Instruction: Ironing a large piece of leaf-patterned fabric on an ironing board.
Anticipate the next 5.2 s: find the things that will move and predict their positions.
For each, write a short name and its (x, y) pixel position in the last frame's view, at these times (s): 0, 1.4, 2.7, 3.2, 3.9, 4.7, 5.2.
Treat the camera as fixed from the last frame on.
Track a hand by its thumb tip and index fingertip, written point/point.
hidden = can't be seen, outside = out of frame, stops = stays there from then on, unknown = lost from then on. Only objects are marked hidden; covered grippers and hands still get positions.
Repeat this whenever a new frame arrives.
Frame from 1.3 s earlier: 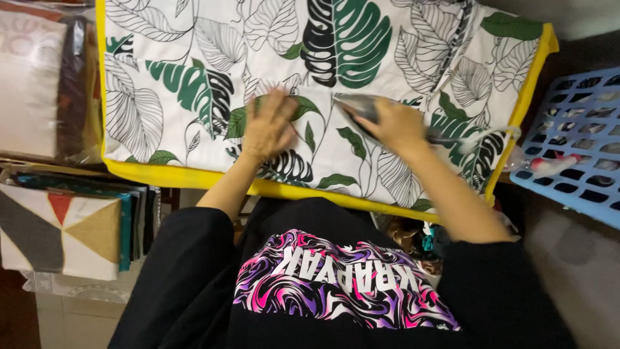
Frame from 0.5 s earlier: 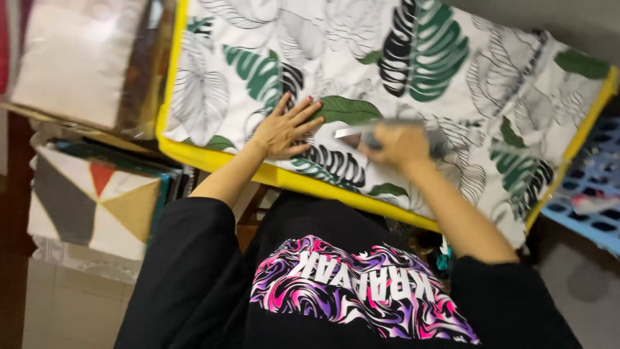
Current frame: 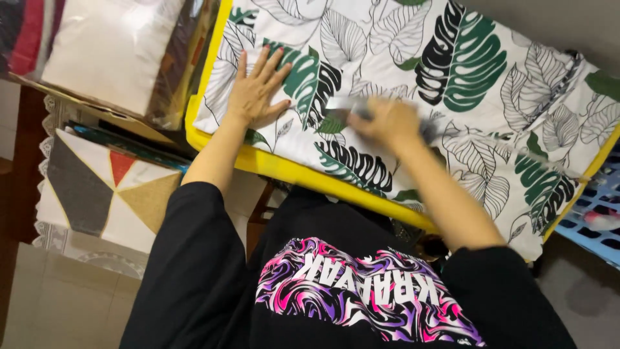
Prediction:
grey clothes iron: (380, 116) (343, 140) (230, 107) (221, 134) (200, 174) (208, 176) (230, 101)
white leaf-patterned fabric: (392, 102) (392, 102) (357, 132) (361, 139) (348, 142) (350, 148) (355, 135)
left hand: (292, 102)/(291, 62) (278, 116)/(274, 87) (190, 169)/(183, 169) (189, 177)/(191, 175) (176, 187)/(177, 184) (181, 196)/(168, 189) (190, 185)/(187, 177)
right hand: (348, 118)/(372, 118) (322, 142)/(340, 131) (205, 102)/(226, 93) (197, 135)/(219, 123) (176, 183)/(194, 167) (185, 186)/(202, 170) (204, 98)/(229, 85)

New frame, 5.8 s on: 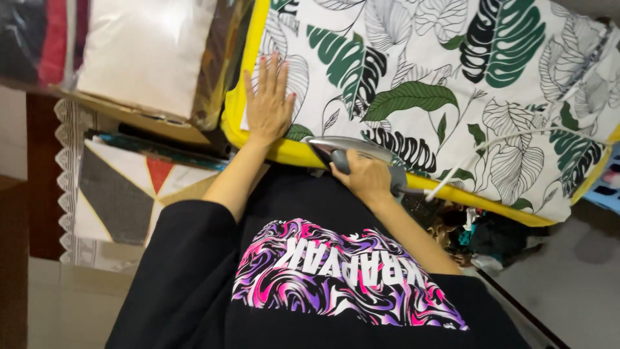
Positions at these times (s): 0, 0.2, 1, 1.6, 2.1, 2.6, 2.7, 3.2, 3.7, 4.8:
grey clothes iron: (355, 161) (362, 139) (405, 149) (451, 123) (490, 126) (485, 190) (487, 175) (551, 106) (520, 204) outside
left hand: (296, 97)/(285, 63) (293, 97)/(279, 64) (311, 89)/(298, 56) (380, 125)/(375, 91) (384, 114)/(378, 78) (431, 127)/(432, 95) (432, 126)/(434, 95) (432, 121)/(434, 87) (438, 130)/(436, 99) (504, 160)/(524, 129)
right hand: (329, 169)/(349, 161) (341, 135)/(362, 134) (377, 164)/(389, 152) (441, 108)/(460, 111) (457, 138)/(469, 130) (473, 180)/(489, 179) (474, 160)/(491, 160) (521, 101)/(544, 94) (492, 212)/(505, 205) outside

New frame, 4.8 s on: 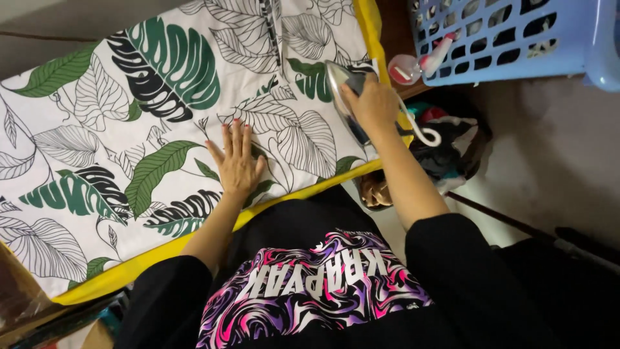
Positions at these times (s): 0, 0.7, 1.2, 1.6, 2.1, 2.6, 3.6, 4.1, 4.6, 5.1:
grey clothes iron: (356, 103) (338, 94) (377, 165) (335, 182) (353, 110) (348, 79) (348, 19) (347, 16) (344, 2) outside
white leaf-patterned fabric: (184, 130) (184, 130) (184, 130) (184, 130) (178, 146) (186, 151) (192, 137) (196, 139) (197, 139) (194, 144)
left hand: (264, 156)/(248, 124) (311, 150)/(297, 117) (282, 194)/(274, 166) (230, 204)/(214, 181) (271, 112)/(261, 87) (246, 17)/(222, 5) outside (251, 2)/outside outside outside
right hand: (342, 87)/(367, 86) (323, 76)/(344, 73) (360, 172)/(376, 158) (311, 209)/(322, 188) (341, 97)/(364, 92) (330, 71)/(350, 66) (329, 12)/(356, 3) (326, 27)/(337, 20) (316, 19)/(335, 4) outside

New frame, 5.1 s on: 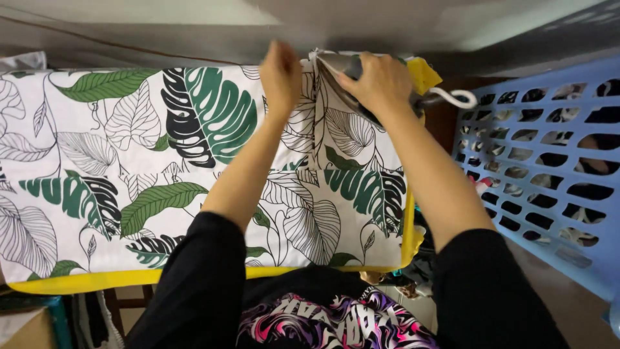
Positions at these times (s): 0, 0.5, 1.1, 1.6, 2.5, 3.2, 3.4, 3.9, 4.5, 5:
grey clothes iron: (366, 83) (384, 142) (322, 102) (336, 180) (253, 105) (244, 124) (244, 114) (377, 174) (379, 119) (362, 111)
left hand: (298, 62)/(295, 59) (287, 141)/(293, 109) (296, 223)/(303, 203) (281, 216)/(283, 192) (177, 143)/(165, 117) (169, 138)/(161, 118) (167, 138)/(159, 116) (296, 102)/(293, 96) (315, 68)/(303, 50) (297, 93)/(292, 82)
right hand: (338, 76)/(362, 64) (358, 148)/(379, 139) (287, 105)/(309, 88) (308, 196)/(319, 183) (221, 107)/(250, 93) (212, 128)/(235, 115) (213, 124)/(235, 109) (366, 155)/(387, 155) (368, 99)/(394, 103) (346, 96)/(374, 98)

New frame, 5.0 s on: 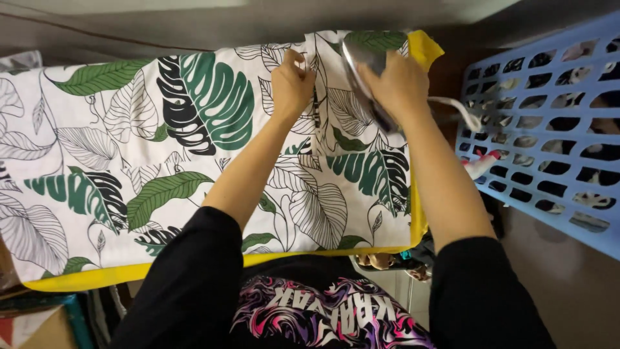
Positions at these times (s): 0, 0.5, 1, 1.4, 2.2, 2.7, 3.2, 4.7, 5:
grey clothes iron: (376, 81) (339, 69) (371, 113) (397, 144) (399, 140) (370, 151) (358, 137) (249, 154) (183, 126)
white leaf-patterned fabric: (201, 163) (198, 161) (204, 159) (209, 163) (205, 168) (203, 170) (198, 172) (189, 177) (189, 177)
left hand: (306, 70)/(301, 59) (317, 104)/(306, 92) (314, 141)/(306, 126) (322, 188)/(325, 179) (337, 243)/(341, 235) (339, 244)/(347, 236) (338, 218)/(349, 209) (108, 166)/(81, 136) (96, 166)/(61, 141)
right hand: (360, 67)/(387, 68) (320, 51)/(343, 50) (348, 109)/(373, 101) (377, 177)/(391, 160) (392, 174)/(405, 161) (356, 192)/(366, 175) (336, 167)/(353, 150) (231, 186)/(245, 168) (150, 140)/(171, 121)

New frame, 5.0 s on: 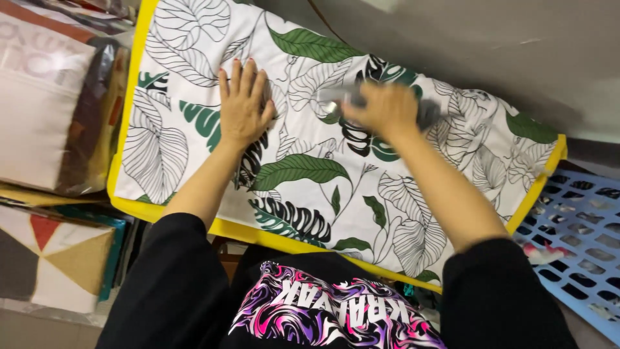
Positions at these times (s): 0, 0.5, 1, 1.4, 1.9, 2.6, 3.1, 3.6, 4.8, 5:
grey clothes iron: (378, 105) (353, 133) (343, 97) (371, 127) (339, 82) (336, 77) (338, 78) (339, 77) (261, 72) (247, 33)
white leaf-patterned fabric: (329, 151) (329, 151) (329, 151) (329, 151) (319, 138) (321, 142) (325, 142) (325, 142) (317, 146) (311, 144)
left hand: (272, 104)/(260, 71) (266, 128)/(263, 100) (192, 114)/(163, 102) (178, 34)/(144, 19) (174, 30)/(164, 26) outside outside (199, 4)/outside (163, 4)/outside (161, 5)/outside
right hand: (344, 104)/(365, 96) (321, 137)/(337, 122) (310, 94)/(329, 83) (343, 128)/(363, 123) (314, 71)/(335, 66) (313, 66)/(334, 61) (314, 66)/(334, 64) (315, 67)/(335, 60) (225, 70)/(250, 65) (217, 12)/(245, 14)

